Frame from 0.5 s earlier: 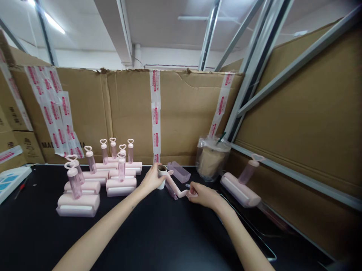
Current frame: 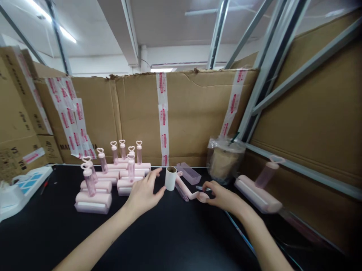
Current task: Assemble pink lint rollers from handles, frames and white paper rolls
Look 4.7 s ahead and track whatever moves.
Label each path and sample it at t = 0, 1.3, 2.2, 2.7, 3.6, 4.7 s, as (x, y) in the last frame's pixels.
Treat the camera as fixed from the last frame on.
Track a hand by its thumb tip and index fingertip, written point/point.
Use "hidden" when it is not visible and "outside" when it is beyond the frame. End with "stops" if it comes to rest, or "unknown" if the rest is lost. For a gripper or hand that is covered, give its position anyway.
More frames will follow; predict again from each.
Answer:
pink roller frame: (128, 184) (162, 238) (162, 227) (150, 209) (150, 208) (160, 234)
pink heart-topped handle: (131, 167) (145, 249) (136, 243) (126, 237) (124, 240) hidden
translucent purple roller cover: (126, 192) (170, 221) (179, 222) (205, 159) (194, 171) (196, 170)
white paper roll: (126, 190) (169, 226) (173, 223) (156, 199) (155, 199) (143, 226)
left hand: (160, 186)/(159, 170) (145, 220)/(154, 228) (157, 228)/(159, 231) (147, 208)/(147, 210) (146, 206)/(146, 210) (154, 231)/(153, 213)

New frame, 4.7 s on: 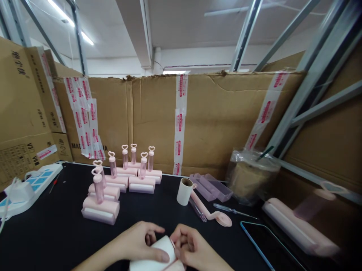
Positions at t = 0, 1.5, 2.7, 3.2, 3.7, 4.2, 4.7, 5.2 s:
pink roller frame: (175, 266) (156, 261) outside (160, 264) (160, 263) (165, 242) (165, 220) (167, 223)
pink heart-topped handle: hidden hidden hidden outside outside outside (144, 245) (144, 244)
white paper roll: (156, 254) (161, 241) (164, 247) (161, 243) (161, 240) (164, 224) (173, 211) (177, 212)
left hand: (167, 258)/(164, 232) (180, 254)/(172, 234) (183, 256)/(179, 240) (182, 251)/(175, 238) (179, 246)/(175, 237) (162, 203)/(155, 187) (167, 222)/(165, 221) (167, 223)/(166, 230)
right hand: (173, 252)/(173, 241) (176, 242)/(176, 233) (180, 245)/(185, 237) (177, 239)/(183, 234) (175, 237)/(182, 235) (183, 223)/(175, 214) (180, 219)/(177, 205) (187, 213)/(182, 218)

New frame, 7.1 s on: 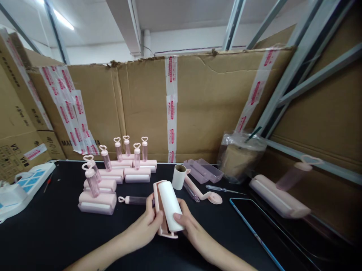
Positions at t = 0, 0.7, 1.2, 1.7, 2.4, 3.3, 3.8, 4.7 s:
pink roller frame: (159, 211) (154, 212) (155, 213) (157, 215) (160, 219) stops
white paper roll: (171, 205) (198, 185) (180, 203) (174, 198) (158, 189) (158, 186) (164, 193) (165, 178)
round pink end cap: hidden (205, 173) (185, 189) (186, 202) (206, 185) (219, 197) (228, 205) (224, 204)
left hand: (162, 207)/(157, 192) (154, 203)/(156, 197) (155, 203)/(154, 194) (173, 207)/(175, 188) (160, 195)/(157, 179) (153, 181)/(152, 178) (160, 191)/(155, 186) (168, 179)/(165, 169)
right hand: (173, 210)/(168, 204) (190, 197)/(190, 179) (176, 218)/(173, 195) (188, 207)/(185, 184) (206, 190)/(204, 186) (193, 191)/(190, 185) (181, 202)/(182, 193) (226, 203)/(231, 206)

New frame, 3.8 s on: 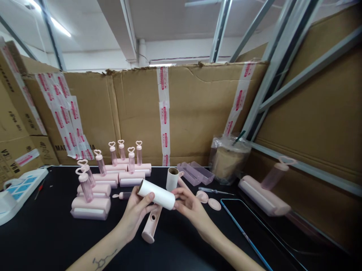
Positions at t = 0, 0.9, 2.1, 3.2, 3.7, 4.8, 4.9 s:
pink roller frame: (152, 222) (152, 222) (171, 209) (186, 183) stops
pink heart-topped handle: (124, 196) (124, 196) (124, 196) (135, 197) (154, 200) (186, 192) (187, 193)
white paper roll: (157, 195) (157, 183) stops
left hand: (152, 193)/(148, 188) (161, 181)/(159, 172) (147, 225)/(152, 198) (134, 199)/(145, 194) (154, 212)/(162, 204) (135, 180)/(126, 168) (137, 176)/(127, 165)
right hand: (173, 203)/(173, 194) (215, 203)/(220, 206) (182, 210)/(175, 201) (184, 179)/(185, 184) (167, 219)/(164, 204) (183, 186)/(185, 184) (186, 181)/(187, 182)

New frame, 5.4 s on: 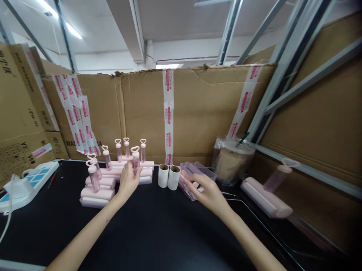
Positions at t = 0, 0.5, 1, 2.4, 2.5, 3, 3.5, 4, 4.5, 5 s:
pink roller frame with handle: (138, 172) (159, 205) (167, 231) (158, 191) (156, 186) (160, 195) (149, 231) (151, 240) (150, 237) (148, 236)
translucent purple roller cover: (143, 181) (173, 213) (182, 231) (193, 167) stops
white paper roll: (143, 178) (169, 212) (178, 232) (165, 187) (161, 181) (158, 183) (147, 213) (148, 222) (149, 217) (148, 215)
left hand: (140, 167)/(138, 165) (149, 199)/(148, 190) (154, 233)/(160, 226) (149, 192)/(151, 190) (148, 189)/(150, 187) (153, 212)/(160, 198) (158, 223)/(157, 213) (162, 236)/(159, 220) (161, 234)/(158, 220) (163, 233)/(156, 217)
right hand: (184, 182)/(184, 184) (174, 202)/(170, 188) (174, 218)/(169, 203) (192, 169)/(199, 165) (190, 167)/(194, 163) (176, 185)/(177, 182) (164, 212)/(166, 206) (165, 226)/(167, 213) (169, 224)/(168, 212) (166, 224)/(166, 212)

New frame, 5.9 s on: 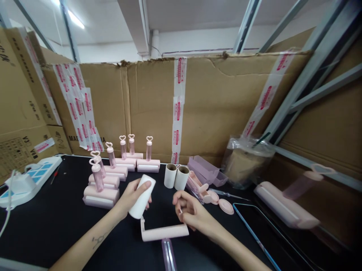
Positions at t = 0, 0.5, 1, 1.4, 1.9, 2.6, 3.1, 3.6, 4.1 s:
pink roller frame with handle: (165, 233) (167, 217) stops
white paper roll: (142, 196) (146, 190) (160, 205) (163, 207) (163, 207) (163, 208) (160, 202) (147, 188) (151, 187)
round pink end cap: (148, 179) (151, 177) (173, 206) (175, 209) (175, 209) (175, 210) (182, 204) (220, 198) (224, 204)
left hand: (150, 182)/(149, 186) (151, 189)/(147, 177) (158, 206)/(168, 197) (161, 209)/(170, 199) (160, 209)/(170, 199) (161, 211)/(170, 201) (160, 206)/(166, 193) (151, 191)/(146, 177) (144, 179)/(144, 174)
right hand: (184, 217)/(178, 207) (181, 203)/(180, 201) (176, 214)/(169, 198) (174, 216)/(172, 203) (177, 215)/(173, 201) (174, 216)/(175, 205) (187, 206)/(182, 197) (216, 195)/(219, 198) (181, 196)/(178, 190)

